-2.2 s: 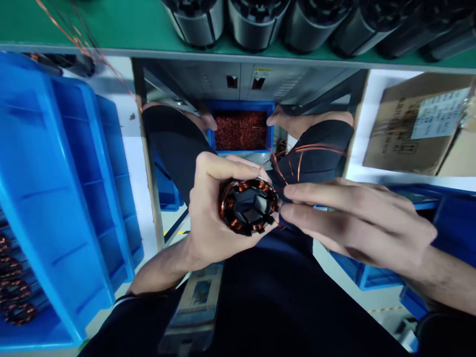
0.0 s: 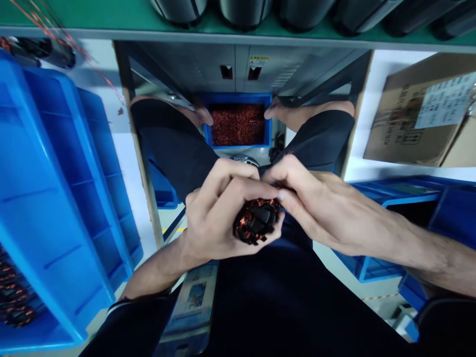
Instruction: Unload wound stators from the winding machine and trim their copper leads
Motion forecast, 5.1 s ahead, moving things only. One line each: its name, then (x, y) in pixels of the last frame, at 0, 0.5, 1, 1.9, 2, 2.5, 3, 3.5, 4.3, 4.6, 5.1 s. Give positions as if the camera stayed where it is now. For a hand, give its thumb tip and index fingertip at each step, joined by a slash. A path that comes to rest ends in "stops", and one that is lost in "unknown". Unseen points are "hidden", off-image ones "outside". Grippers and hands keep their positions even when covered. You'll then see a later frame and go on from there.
copper-wound stator: (257, 220) (261, 194) (287, 205) (248, 222) (219, 194) (210, 185) (209, 177) (237, 173) (204, 154) (212, 163) (212, 165)
wire cutters with light blue handles: hidden hidden hidden hidden hidden hidden hidden (404, 144) (286, 193) (273, 191) (275, 189)
left hand: (280, 209)/(274, 191) (228, 172)/(263, 226) (312, 204)/(301, 207) (261, 229)/(262, 211) (220, 186)/(238, 186) (215, 184)/(219, 174) (236, 186)/(216, 158) (267, 195)/(244, 155) (218, 171)/(194, 165) (230, 178)/(207, 173) (230, 184)/(206, 181)
right hand: (275, 198)/(262, 190) (290, 208)/(301, 221) (323, 200)/(325, 218) (337, 214)/(356, 231) (443, 162)/(448, 192) unknown

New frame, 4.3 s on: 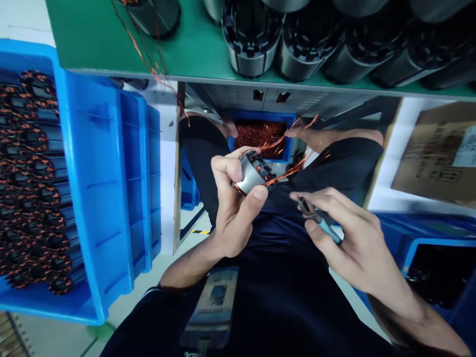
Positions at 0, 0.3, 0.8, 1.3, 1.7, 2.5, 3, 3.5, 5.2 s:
copper-wound stator: (253, 174) (259, 181) (258, 183) (247, 155) (240, 152) (275, 191) (273, 193) (261, 190) hidden
wire cutters with light blue handles: (316, 215) (304, 212) (306, 210) (267, 153) (260, 139) (314, 205) (352, 210) (307, 211) (297, 200)
left hand: (264, 189)/(242, 180) (274, 197)/(252, 189) (273, 201)/(250, 195) (253, 148)/(243, 150) (245, 150)/(240, 150) (278, 212)/(280, 167) (286, 215)/(277, 173) (274, 210)/(262, 169) unknown
right hand: (306, 222)/(293, 197) (297, 221)/(279, 193) (295, 216)/(282, 207) (262, 154)/(268, 167) (251, 141)/(256, 153) (288, 216)/(289, 206) (281, 206)/(291, 203) (302, 213)/(284, 189) (290, 200)/(275, 184)

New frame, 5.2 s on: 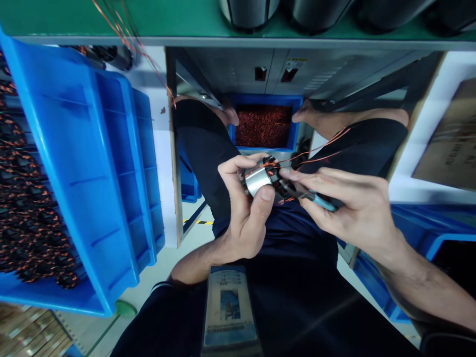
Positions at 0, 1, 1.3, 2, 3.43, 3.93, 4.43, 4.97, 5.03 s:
copper-wound stator: hidden (269, 183) (266, 186) (249, 180) (49, 152) (22, 137) hidden hidden hidden
copper-wound stator: outside outside outside outside outside outside outside (126, 27) (181, 106)
wire cutters with light blue handles: (309, 195) (311, 196) (306, 197) (317, 175) hidden hidden (262, 199) (297, 199) (316, 194)
right hand: (300, 195)/(282, 177) (307, 187)/(286, 157) (303, 190)/(277, 166) (283, 189)/(273, 172) unknown

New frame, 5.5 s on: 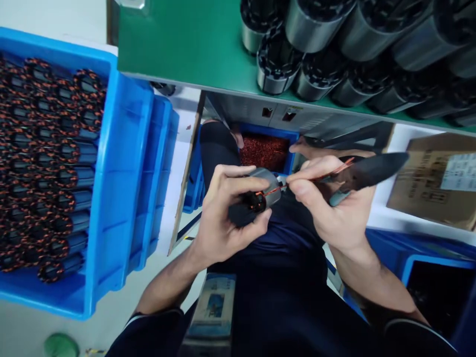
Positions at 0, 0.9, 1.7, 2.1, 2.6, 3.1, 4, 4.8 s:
copper-wound stator: (260, 191) (248, 179) (252, 162) (253, 159) (259, 173) (273, 188) (269, 182) (267, 191)
wire cutters with light blue handles: (357, 177) (287, 210) (292, 204) (266, 162) (270, 160) (310, 199) (333, 179) (303, 206)
left hand: (271, 214)/(266, 188) (249, 191)/(244, 190) unknown
right hand: (283, 183)/(283, 185) (280, 213)/(265, 203) (276, 207)/(270, 199) (264, 158)/(265, 174) (261, 164)/(263, 173) (283, 211)/(283, 202) (297, 195)/(298, 183) (296, 207)/(283, 188)

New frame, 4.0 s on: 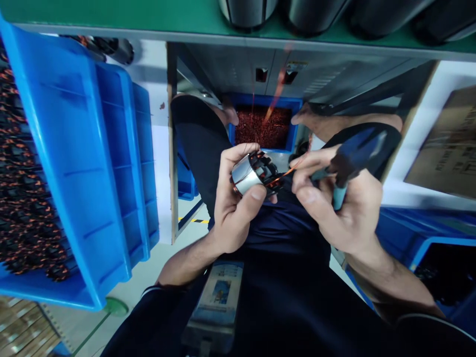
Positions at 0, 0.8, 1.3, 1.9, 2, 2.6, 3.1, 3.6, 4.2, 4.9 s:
copper-wound stator: (255, 175) (254, 186) (257, 184) (263, 185) (262, 185) (267, 187) (266, 182) (268, 183) (272, 190) (255, 175)
wire cutters with light blue handles: (346, 169) (303, 203) (306, 202) (309, 202) (309, 201) (310, 200) (303, 193) (310, 192) (307, 190) (287, 168)
left hand: (262, 188)/(258, 150) (266, 206)/(260, 161) (259, 194)/(263, 163) (269, 199)/(271, 165) (266, 197)/(270, 164) (268, 195)/(275, 166) (271, 182)/(273, 163) (279, 192)/(268, 166) (272, 177)/(272, 178) (254, 164)/(253, 166)
right hand: (293, 191)/(293, 175) (294, 201)/(274, 181) (296, 198)/(273, 172) (303, 198)/(281, 173) (303, 198)/(281, 172) (302, 194)/(282, 168) (292, 188)/(276, 172) (301, 187)/(284, 153) (300, 192)/(281, 162) (276, 176)/(267, 161)

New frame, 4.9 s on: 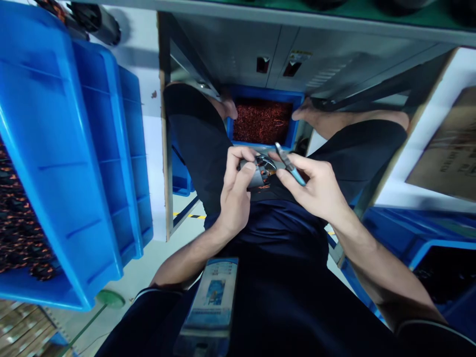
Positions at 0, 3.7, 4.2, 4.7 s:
right hand: (277, 174)/(268, 158) (298, 165)/(288, 164) unknown

